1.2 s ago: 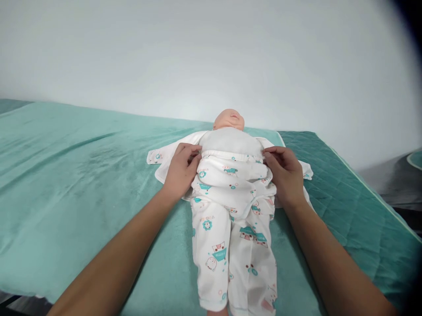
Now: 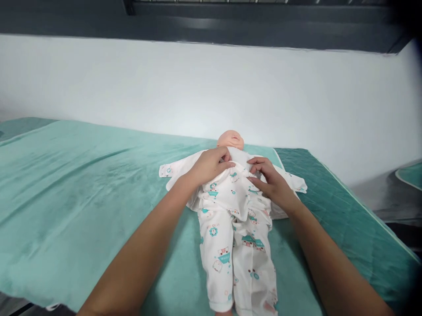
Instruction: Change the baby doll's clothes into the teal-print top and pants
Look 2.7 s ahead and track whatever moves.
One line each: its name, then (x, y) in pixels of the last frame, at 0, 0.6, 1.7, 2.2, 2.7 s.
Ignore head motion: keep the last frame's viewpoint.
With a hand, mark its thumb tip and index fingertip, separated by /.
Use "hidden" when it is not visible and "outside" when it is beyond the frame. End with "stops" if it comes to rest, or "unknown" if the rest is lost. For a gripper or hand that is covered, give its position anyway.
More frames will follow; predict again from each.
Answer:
white teal-print baby pants: (235, 226) (234, 216) (236, 215) (234, 214) (233, 211)
left hand: (235, 165)/(227, 165) (223, 153)/(218, 153) (215, 148)/(213, 149) (215, 156)/(221, 152) (207, 172)/(210, 161)
right hand: (250, 178)/(252, 176) (242, 153)/(246, 156) (245, 150)/(250, 157) (247, 155)/(243, 156) (263, 176)/(255, 165)

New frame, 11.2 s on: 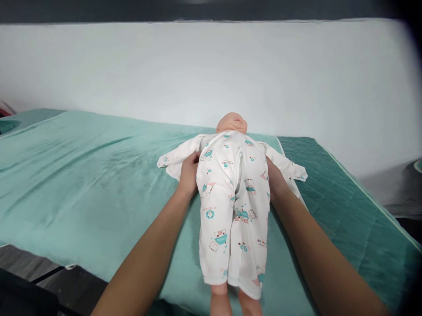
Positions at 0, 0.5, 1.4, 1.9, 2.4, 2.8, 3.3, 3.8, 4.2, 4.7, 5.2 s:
white teal-print baby pants: (234, 202) (233, 202) (229, 200) (227, 202) (227, 197) (227, 196) (227, 202) (228, 201) (228, 201) (228, 205) (226, 211)
left hand: (209, 160)/(211, 156) (205, 160)/(206, 159) (199, 155)/(203, 145) (201, 153)/(206, 142) (216, 133)/(215, 138) (217, 139)/(213, 142) (214, 136)/(216, 137) (191, 197)/(195, 195) (200, 270)/(204, 261) (197, 273)/(199, 268) (185, 288)/(184, 282)
right hand: (253, 151)/(244, 152) (257, 150)/(243, 150) (253, 152)/(244, 151) (251, 152)/(242, 153) (261, 148)/(257, 160) (252, 149)/(252, 149) (254, 149)/(255, 149) (264, 209)/(265, 200) (237, 305)/(228, 283) (227, 286)/(224, 275) (215, 306)/(202, 298)

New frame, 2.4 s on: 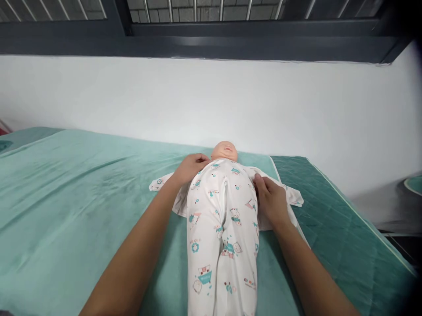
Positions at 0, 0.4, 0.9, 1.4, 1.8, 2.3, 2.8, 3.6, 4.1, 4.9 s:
white teal-print baby pants: (223, 230) (223, 228) (223, 234) (223, 239) (223, 239) (223, 246) (220, 257) (220, 246) (221, 251) (222, 243)
left hand: (211, 161)/(210, 164) (212, 166)/(209, 168) (209, 162)/(212, 162) (184, 234)/(189, 231) outside outside outside outside outside outside
right hand: (256, 176)/(252, 186) (247, 176)/(247, 175) (250, 176)/(250, 175) (262, 250)/(262, 239) outside outside outside outside outside outside

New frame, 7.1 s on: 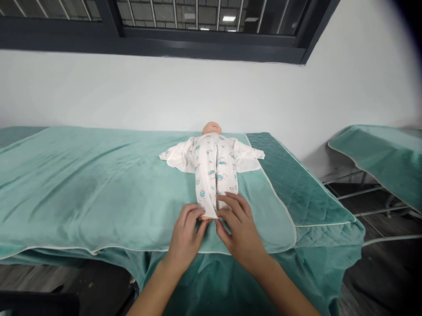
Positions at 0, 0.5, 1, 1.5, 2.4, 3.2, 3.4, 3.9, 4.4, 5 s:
left hand: (205, 219)/(205, 214) (203, 225)/(199, 215) (193, 173)/(199, 171) (203, 178)/(208, 170) (205, 171)/(205, 167) (192, 178)/(193, 181) (192, 178)/(192, 182) (185, 172)/(190, 170) stops
right hand: (221, 219)/(216, 218) (224, 221)/(222, 217) (234, 171)/(230, 170) (231, 174)/(228, 176) (230, 175)/(226, 172) (232, 176)/(233, 180) (235, 176)/(234, 181) (251, 166)/(258, 168) (252, 155)/(254, 155) (228, 170)/(223, 165)

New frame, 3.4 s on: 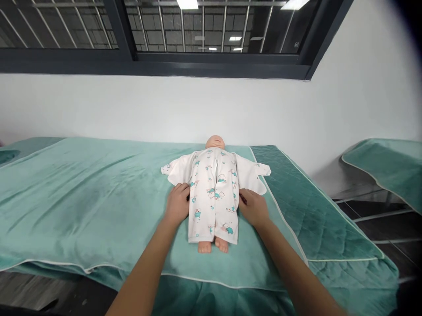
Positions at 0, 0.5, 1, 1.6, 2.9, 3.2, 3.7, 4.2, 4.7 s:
white teal-print baby top: (183, 169) (183, 169) (183, 168) (183, 169) (185, 170) (184, 176) (186, 175) (201, 169) (205, 169)
left hand: (193, 194)/(193, 199) (187, 187)/(192, 185) (186, 187)/(191, 185) (185, 188)/(191, 185) (182, 186)/(187, 183) (172, 186)/(172, 183) (175, 175)/(175, 180) (218, 186)/(218, 188) (204, 155)/(207, 154)
right hand: (238, 194)/(237, 198) (256, 183)/(265, 185) (257, 171)/(259, 171) (230, 189)/(225, 183) (239, 177)/(236, 172) (218, 152)/(217, 149) stops

